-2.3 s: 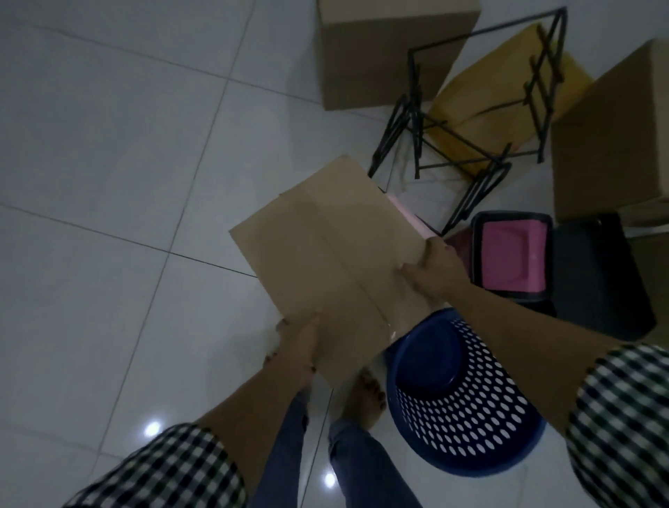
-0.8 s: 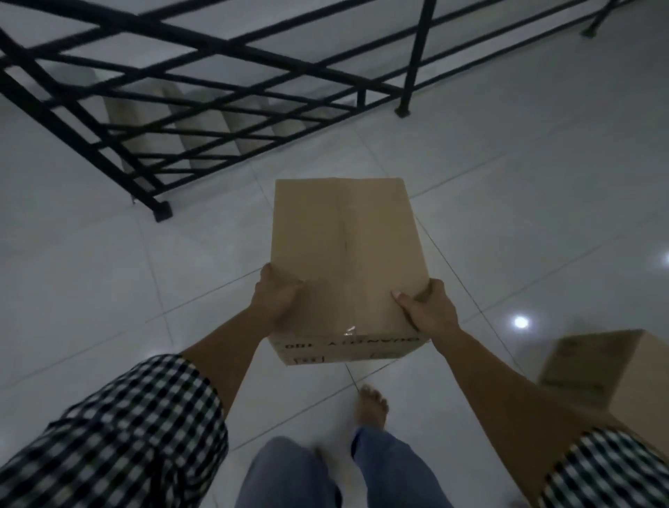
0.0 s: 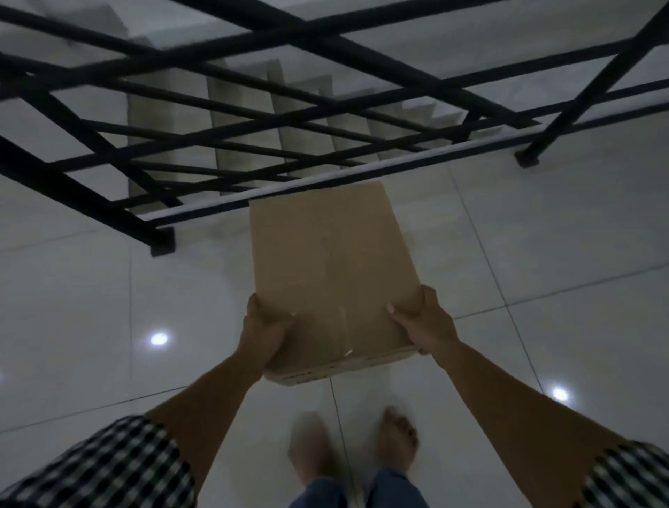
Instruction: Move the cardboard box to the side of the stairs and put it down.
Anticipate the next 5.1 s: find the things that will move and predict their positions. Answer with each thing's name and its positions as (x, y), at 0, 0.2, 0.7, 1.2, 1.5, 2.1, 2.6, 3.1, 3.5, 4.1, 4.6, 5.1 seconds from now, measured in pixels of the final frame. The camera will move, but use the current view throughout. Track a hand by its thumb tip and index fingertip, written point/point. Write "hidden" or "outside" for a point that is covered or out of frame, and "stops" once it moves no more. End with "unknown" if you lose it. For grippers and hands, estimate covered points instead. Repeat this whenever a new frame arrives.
taped brown cardboard box: (334, 281) (323, 264) (352, 255) stops
left hand: (298, 313)/(266, 291) (304, 301)/(276, 288) (347, 329)/(309, 298) (437, 387)/(422, 300) outside unknown
right hand: (384, 303)/(417, 285) (376, 272)/(402, 252) (392, 300)/(426, 271) (507, 387)/(591, 345) outside unknown

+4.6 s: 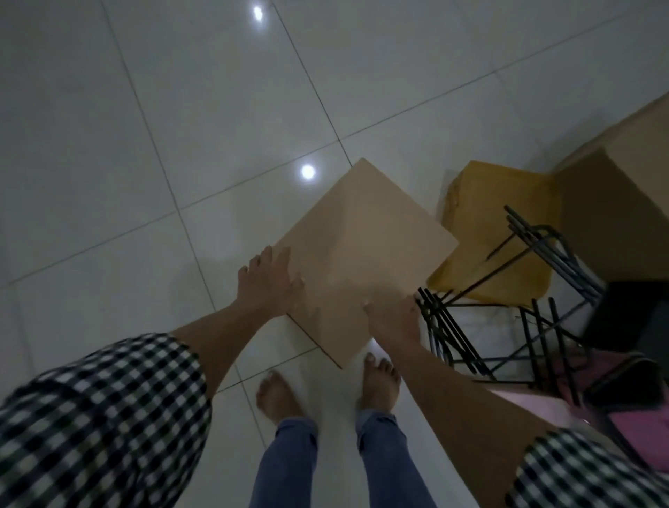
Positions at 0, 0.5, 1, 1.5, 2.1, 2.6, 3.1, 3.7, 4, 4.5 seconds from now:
plain brown cardboard box: (358, 257) (359, 261) (295, 243) (161, 193) outside outside outside outside outside outside
left hand: (303, 276)/(284, 245) (300, 267)/(271, 239) (225, 281)/(192, 280) outside outside outside outside outside outside outside
right hand: (365, 300)/(407, 296) (369, 291)/(391, 297) (328, 249)/(369, 238) (185, 249)/(321, 178) outside outside outside outside outside outside

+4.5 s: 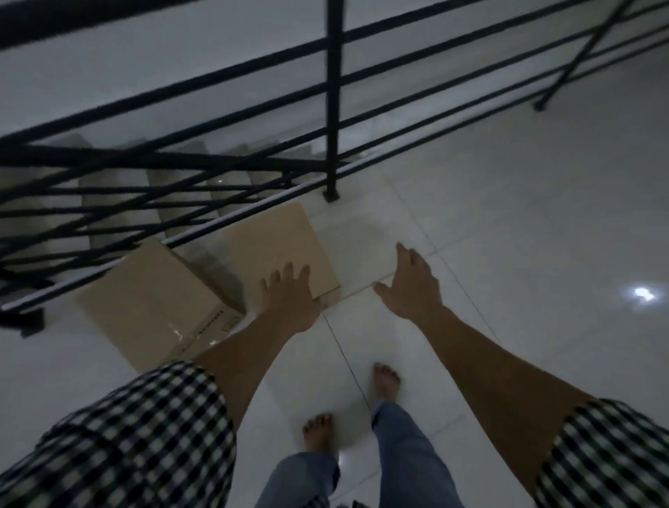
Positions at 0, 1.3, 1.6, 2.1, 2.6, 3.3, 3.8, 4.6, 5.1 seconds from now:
left hand: (323, 292)/(306, 260) outside outside unknown
right hand: (373, 280)/(402, 241) outside outside unknown

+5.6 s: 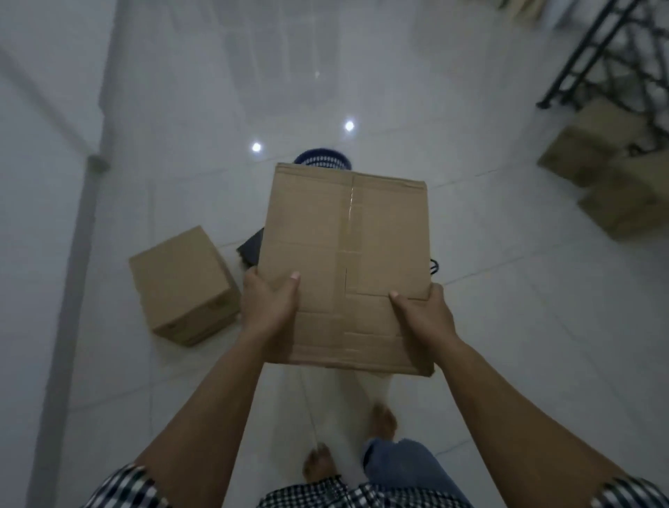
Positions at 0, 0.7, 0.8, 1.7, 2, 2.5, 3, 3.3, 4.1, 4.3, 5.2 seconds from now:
taped brown cardboard box: (347, 267) outside outside outside outside outside outside outside outside outside hidden
left hand: (297, 269)/(263, 267) outside/(627, 261) outside outside outside outside outside outside outside outside (618, 256)/(580, 241)
right hand: (393, 288)/(419, 283) outside outside outside outside outside outside outside outside outside (627, 241)/(597, 203)

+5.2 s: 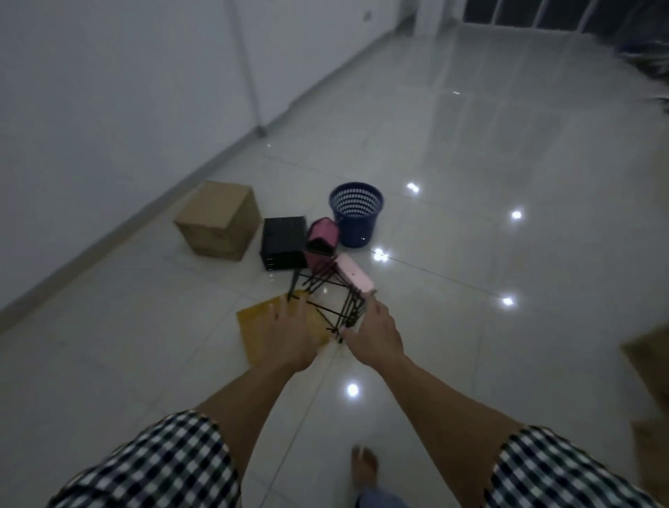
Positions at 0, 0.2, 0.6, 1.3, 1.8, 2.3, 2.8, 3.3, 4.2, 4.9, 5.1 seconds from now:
taped brown cardboard box: (218, 219) (218, 219) (218, 219) (218, 219) (218, 219) (218, 219) (225, 218) (228, 224) (222, 150) (222, 124) (216, 149)
left hand: (319, 332)/(300, 293) (250, 314)/(231, 279) (164, 274)/(132, 253) (112, 201)/(98, 185) (152, 164)/(144, 152) (176, 171)/(174, 163) (196, 199)/(193, 194) (200, 203)/(191, 206) (186, 124)/(178, 117) (179, 90)/(195, 79) (173, 105)/(198, 92)
right hand: (340, 329)/(367, 293) (282, 301)/(304, 270) (187, 263)/(205, 236) (130, 201)/(155, 189) (169, 167)/(188, 161) (201, 170)/(219, 169) (227, 201)/(244, 200) (228, 205)/(244, 210) (217, 118)/(239, 124) (196, 101)/(220, 106) (179, 124)/(198, 134)

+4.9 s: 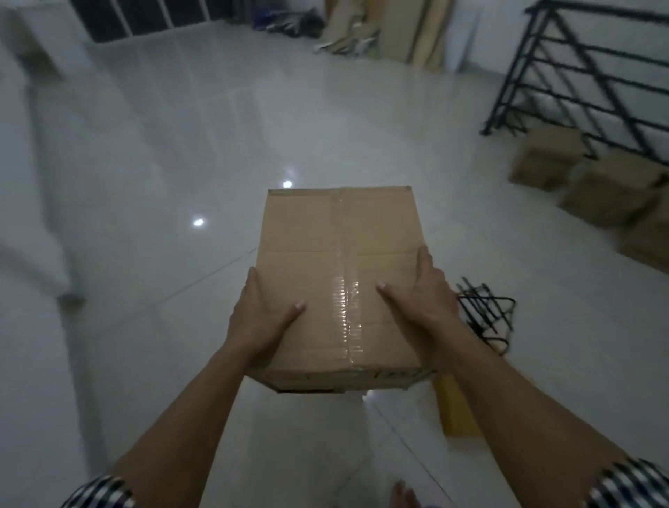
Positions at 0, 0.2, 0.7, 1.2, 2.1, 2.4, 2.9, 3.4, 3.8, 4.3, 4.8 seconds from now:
taped brown cardboard box: (341, 286) (443, 304) outside outside outside outside (624, 133) (571, 117) (536, 113) (508, 115) (500, 142)
left hand: (308, 301)/(266, 268) (425, 311)/(383, 261) outside outside outside outside (648, 103)/(611, 92) (582, 90)/(553, 83) (542, 84)/(519, 85) (507, 91)/(490, 90) (497, 122)/(486, 125)
right hand: (379, 280)/(426, 245) (505, 311)/(551, 284) outside outside outside outside outside (615, 82)/(618, 90) (568, 85)/(578, 92) (534, 89)/(542, 97) (518, 123)/(529, 130)

